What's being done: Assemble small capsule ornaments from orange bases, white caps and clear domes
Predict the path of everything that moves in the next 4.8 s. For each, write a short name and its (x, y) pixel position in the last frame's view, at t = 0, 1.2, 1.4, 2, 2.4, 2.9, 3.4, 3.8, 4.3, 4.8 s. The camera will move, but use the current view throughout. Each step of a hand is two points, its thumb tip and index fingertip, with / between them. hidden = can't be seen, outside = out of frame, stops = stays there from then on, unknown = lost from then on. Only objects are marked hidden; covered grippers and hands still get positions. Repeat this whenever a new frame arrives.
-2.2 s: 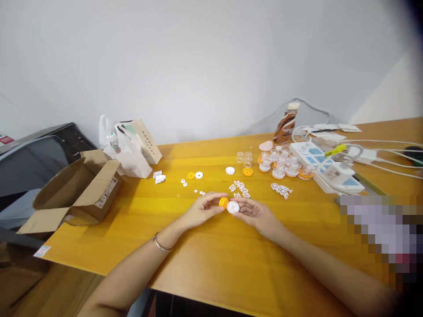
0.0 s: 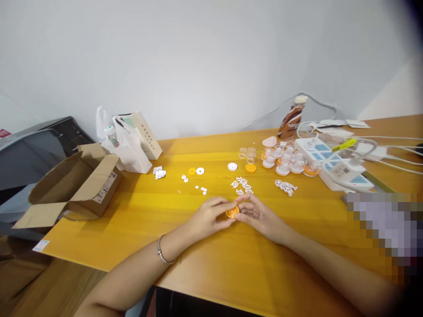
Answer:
white perforated stem insert: hidden hidden hidden (267, 184) (238, 197) (239, 201) (238, 197) (233, 186) stops
left hand: (235, 220)/(239, 206) (217, 199)/(220, 198) (217, 198)/(220, 197) (217, 199)/(221, 198) (229, 196)/(234, 192) (238, 195)/(241, 194) (229, 189)/(232, 185) (221, 187)/(225, 183) (223, 190)/(220, 188) (223, 190)/(225, 189)
right hand: (237, 214)/(237, 205) (274, 177)/(271, 179) (282, 175)/(282, 175) (271, 187)/(266, 185) (240, 203)/(239, 204) (243, 204)/(243, 206) (243, 200)/(241, 200) (236, 188)/(234, 191) (237, 190)/(235, 193) (236, 191)/(235, 195)

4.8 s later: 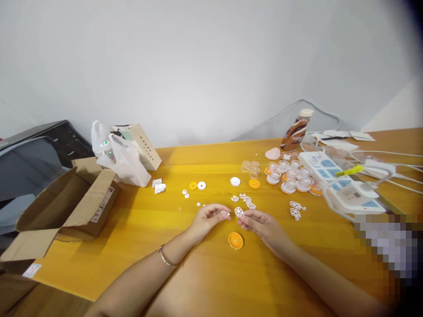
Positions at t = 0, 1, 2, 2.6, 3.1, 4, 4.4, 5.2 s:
white perforated stem insert: (239, 212) (237, 223) (235, 217) (234, 217) (235, 217) (241, 209) (240, 211) (237, 217)
small white lattice piece: (225, 214) (234, 221) (233, 215) (232, 216) (233, 216) hidden hidden hidden
small white lattice piece: (235, 198) (235, 198) (235, 198) (235, 198) (235, 198) (229, 202) (226, 204) (235, 214)
left hand: (227, 215)/(229, 211) (233, 222)/(240, 218) (237, 218)/(236, 217) (233, 217)/(236, 212) (233, 217)/(236, 210) (239, 202)/(246, 198) (225, 205)/(227, 198) (234, 214)/(241, 212)
right hand: (241, 217)/(239, 219) (239, 227)/(239, 230) (238, 221)/(237, 225) (238, 223)/(237, 220) (238, 224)/(240, 217) (244, 218)/(246, 214) (243, 219)/(244, 216) (239, 223)/(239, 219)

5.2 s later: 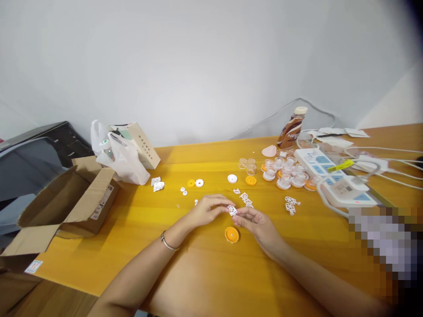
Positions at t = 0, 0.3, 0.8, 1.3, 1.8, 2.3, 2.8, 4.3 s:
orange round base: (231, 234) (231, 234) (231, 234) (231, 234) (231, 229) (231, 228) (232, 229) (233, 219)
white perforated stem insert: (233, 211) (232, 212) (233, 212) (227, 213) (229, 223) (230, 225) (233, 226) (228, 214)
clear plastic dome: (243, 164) (243, 164) (243, 164) (243, 164) (243, 164) (243, 164) (243, 164) (217, 208)
left hand: (230, 209)/(237, 207) (228, 209)/(236, 208) (232, 211)/(238, 207) (228, 215)/(229, 209) (230, 226)/(233, 225) (230, 227)/(232, 232) (234, 209)/(236, 204) (220, 214)/(218, 202)
right hand: (235, 217)/(235, 214) (235, 217)/(234, 214) (237, 213)/(236, 215) (230, 235)/(231, 216) (229, 234)/(227, 227) (228, 234)/(229, 230) (229, 234)/(229, 224) (230, 228)/(227, 213)

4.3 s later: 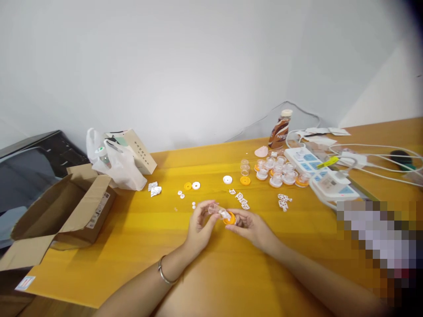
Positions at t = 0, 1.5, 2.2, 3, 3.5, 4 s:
orange round base: (229, 218) (229, 227) (230, 224) (227, 227) stops
clear plastic dome: (213, 209) (224, 217) stops
left hand: (216, 214)/(214, 203) (223, 219)/(226, 210) (225, 219)/(221, 213) (216, 211)/(223, 204) stops
right hand: (226, 227)/(224, 214) (228, 227)/(226, 230) stops

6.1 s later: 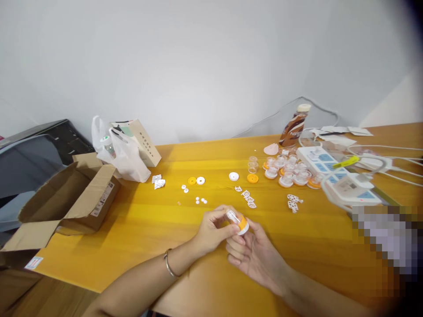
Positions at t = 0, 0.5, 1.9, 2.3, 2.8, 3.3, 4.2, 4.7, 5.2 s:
orange round base: (242, 225) (244, 225) (238, 216) (242, 219) (245, 223) (246, 225) (238, 215) (303, 192) (302, 187)
white round cap: (245, 229) (247, 230) (241, 217) (244, 224) (247, 229) (250, 228) hidden hidden hidden
white perforated stem insert: (233, 217) (233, 218) (228, 212) (232, 214) (234, 218) (238, 220) (237, 213) (305, 189) (307, 183)
clear plastic dome: (233, 217) (233, 218) (228, 211) (232, 214) (234, 217) (238, 219) (237, 213) (306, 189) (307, 182)
left hand: (241, 226)/(240, 224) (242, 230)/(242, 224) (236, 220)/(236, 216) (242, 225)/(240, 220) (244, 227)/(242, 220) (247, 230)/(246, 221) (239, 229)/(237, 203) (236, 229)/(237, 207) (239, 235)/(243, 214)
right hand: (243, 214)/(245, 242) (246, 215)/(235, 223) (242, 217)/(236, 215) (245, 217)/(233, 218) (246, 216)/(234, 218) (242, 212)/(247, 237) (236, 218)/(238, 208) (301, 190)/(302, 191) (305, 182)/(306, 184)

